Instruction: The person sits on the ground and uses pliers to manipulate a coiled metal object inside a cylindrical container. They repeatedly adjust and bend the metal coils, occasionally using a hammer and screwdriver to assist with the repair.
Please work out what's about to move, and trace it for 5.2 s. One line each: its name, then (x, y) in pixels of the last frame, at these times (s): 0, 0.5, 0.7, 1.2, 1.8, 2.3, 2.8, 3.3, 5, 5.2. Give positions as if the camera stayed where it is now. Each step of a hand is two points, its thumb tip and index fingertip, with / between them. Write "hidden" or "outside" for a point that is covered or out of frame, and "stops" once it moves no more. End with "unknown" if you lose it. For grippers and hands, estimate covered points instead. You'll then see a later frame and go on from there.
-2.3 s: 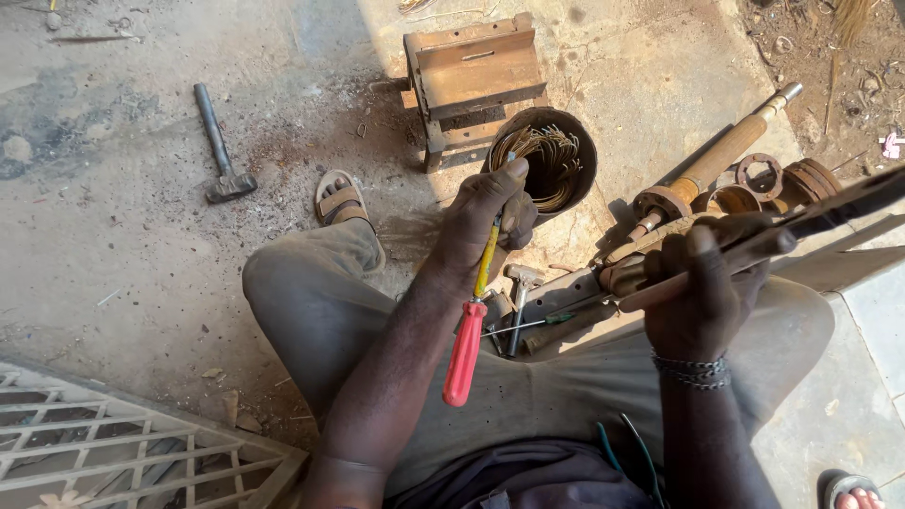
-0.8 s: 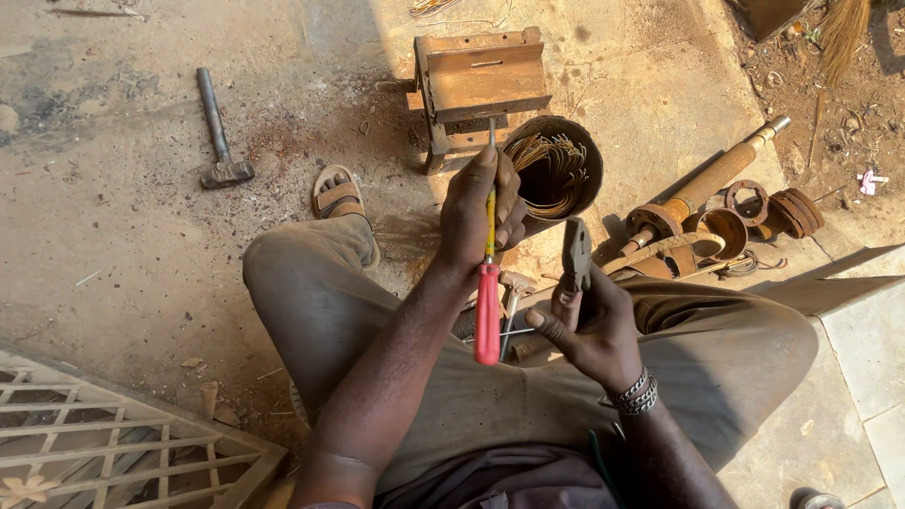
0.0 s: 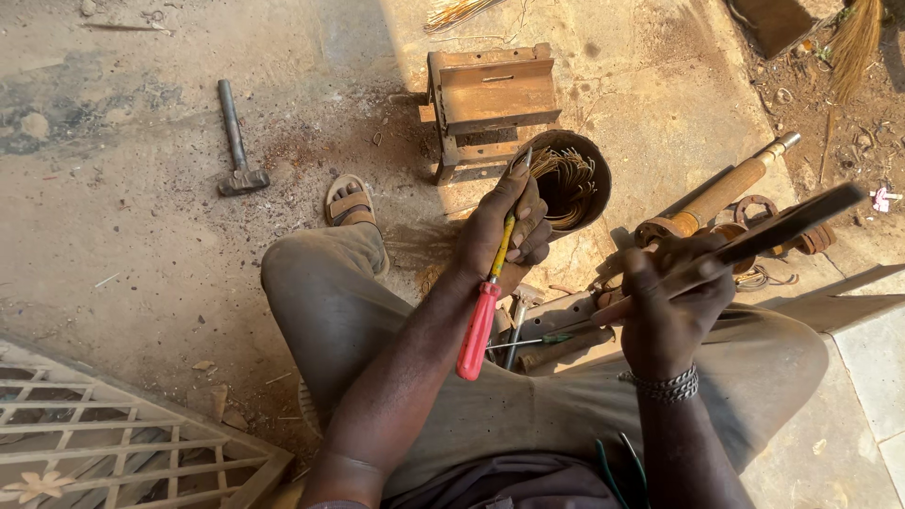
metal screwdriver shaft with yellow sleeve: (508, 229) (515, 230) (498, 224) (519, 230) (494, 222) (507, 225) (485, 231) (491, 223) (493, 235) (479, 229)
red screwdriver handle: (478, 332) (473, 333) (473, 328) (463, 327) (464, 324) (452, 323) (451, 335) (454, 326) (425, 335) (438, 347)
pliers with pink grip: (735, 254) (546, 302) (717, 259) (533, 299) (718, 239) (523, 297) (597, 281) (755, 234) (499, 322) (663, 238)
left hand: (514, 168)/(519, 216) (516, 172)/(519, 215) (505, 166)/(512, 209) (526, 170)/(522, 212) (508, 161)/(505, 205) (515, 162)/(510, 204) (506, 164)/(500, 207) (513, 163)/(504, 206) (532, 171)/(514, 215) (505, 155)/(491, 202)
right hand: (605, 274)/(635, 275) (558, 296)/(582, 288) (609, 268)/(640, 270) (550, 294)/(573, 283) (603, 258)/(632, 260) (534, 291)/(560, 284) (556, 283)/(581, 276) (624, 243)/(651, 248) (520, 312)/(540, 304) (590, 261)/(622, 252)

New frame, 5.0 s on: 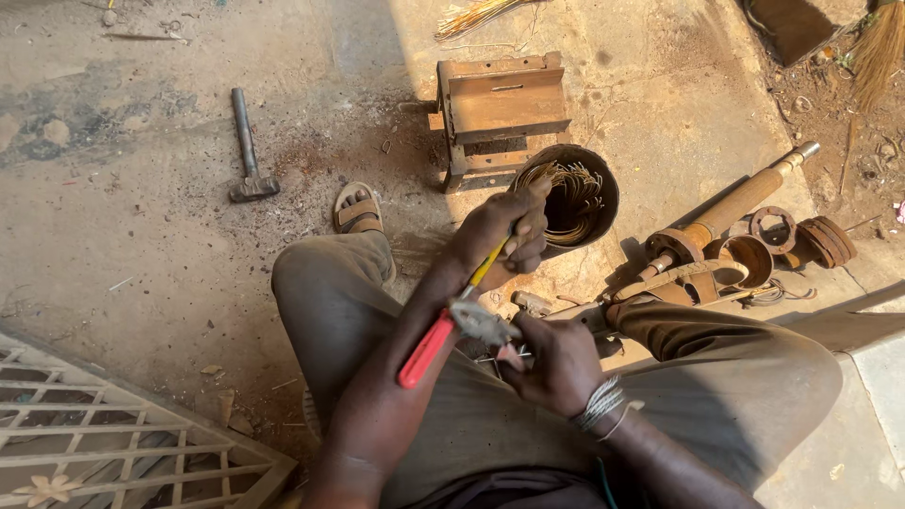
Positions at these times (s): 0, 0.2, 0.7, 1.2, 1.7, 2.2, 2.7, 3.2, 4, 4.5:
metal screwdriver shaft with yellow sleeve: (498, 249) (484, 242) (484, 249) (443, 217) (436, 220) (441, 225) (453, 231) (481, 237) stops
red screwdriver handle: (427, 349) (440, 361) (435, 385) (490, 352) (529, 346) (567, 356) (572, 356) (582, 365) (574, 371) (567, 381)
pliers with pink grip: (502, 338) (670, 257) (650, 279) (445, 474) (456, 457) stops
left hand: (537, 185)/(519, 229) (510, 169)/(496, 215) (511, 163)/(499, 213) (419, 136)/(436, 177) (369, 131)/(403, 176) (380, 153)/(413, 186) (405, 156)/(431, 189) (454, 173)/(477, 199) (468, 176)/(487, 202) (461, 171)/(485, 199)
right hand: (524, 327)/(544, 319) (596, 277)/(629, 269) (594, 310)/(621, 303) (497, 500)/(466, 460) (517, 352)/(511, 367) (528, 354)/(530, 339) (530, 345)/(525, 332) (530, 351)/(531, 336) (519, 361)/(524, 343) (506, 371)/(518, 348)

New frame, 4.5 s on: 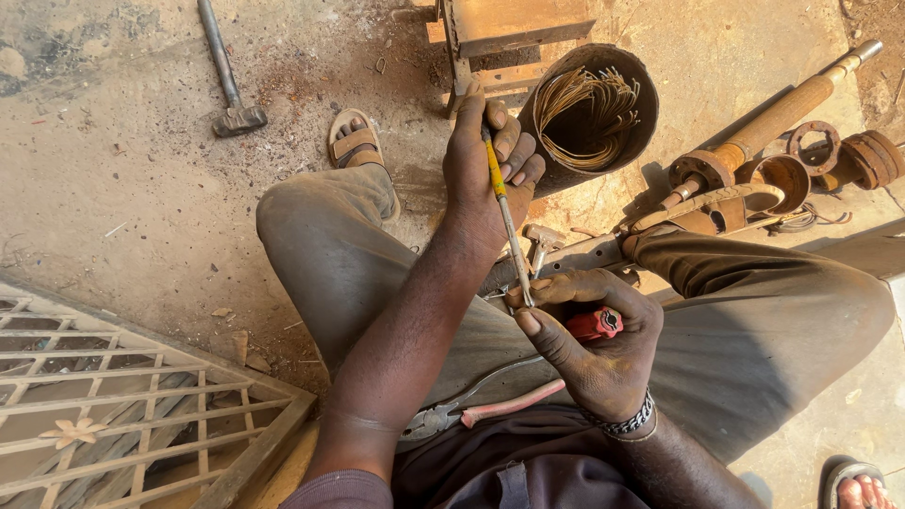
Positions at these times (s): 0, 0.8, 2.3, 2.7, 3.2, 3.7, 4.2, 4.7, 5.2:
metal screwdriver shaft with yellow sleeve: (495, 170) (479, 145) (485, 146) (482, 145) (471, 138) (467, 133) (467, 128) (490, 119) (485, 119)
red screwdriver handle: (593, 325) (628, 327) (638, 339) (638, 331) (629, 322) (624, 309) (606, 294) (610, 295) (572, 297)
left hand: (469, 88)/(498, 121) (503, 174)/(523, 87) (512, 201)/(531, 83) (510, 191)/(527, 75) (499, 196)/(518, 85) (507, 196)/(518, 86) (515, 195)/(526, 94) (527, 160)/(540, 86) (466, 90)/(520, 66)
right hand: (525, 315)/(538, 290) (581, 311)/(591, 289) (583, 285)/(618, 293) (581, 289)/(611, 293) (578, 301)/(586, 287) (581, 295)/(578, 280) (570, 285)/(559, 276) (574, 291)/(554, 280) (555, 308)/(565, 268)

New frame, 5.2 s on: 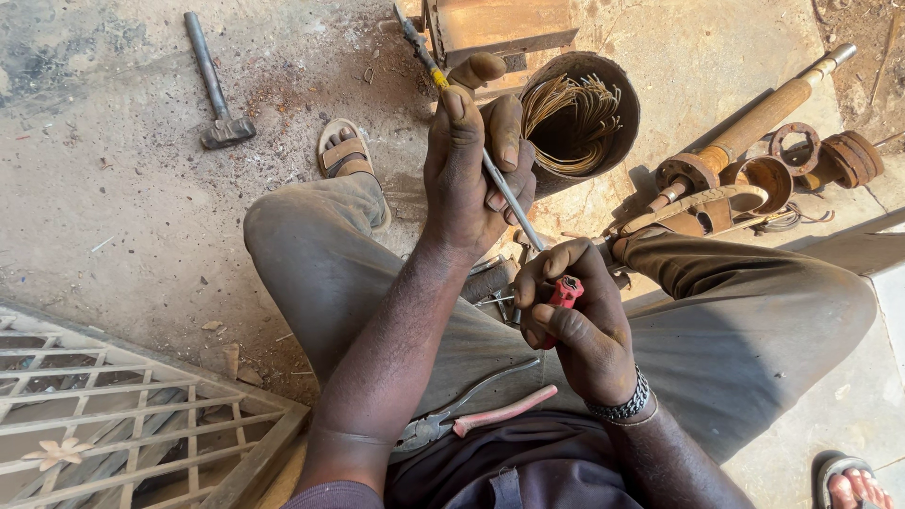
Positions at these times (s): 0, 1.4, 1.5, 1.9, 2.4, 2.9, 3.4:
metal screwdriver shaft with yellow sleeve: (470, 127) (479, 140) (482, 144) (502, 161) (517, 181) (494, 236) (511, 259)
red screwdriver handle: (560, 301) (573, 290) (571, 290) (560, 305) (581, 295) (594, 312) (572, 357)
left hand: (449, 99)/(502, 75) (538, 146)/(543, 103) (543, 150)/(546, 104) (560, 182)/(569, 144) (582, 197)/(581, 173) (380, 146)/(440, 206) (422, 183)/(470, 251)
right hand: (544, 312)/(552, 272) (549, 301)/(553, 251) (546, 301)/(551, 254) (537, 317)/(530, 288) (550, 296)/(560, 261) (560, 303)/(593, 299) (566, 334)/(543, 337)

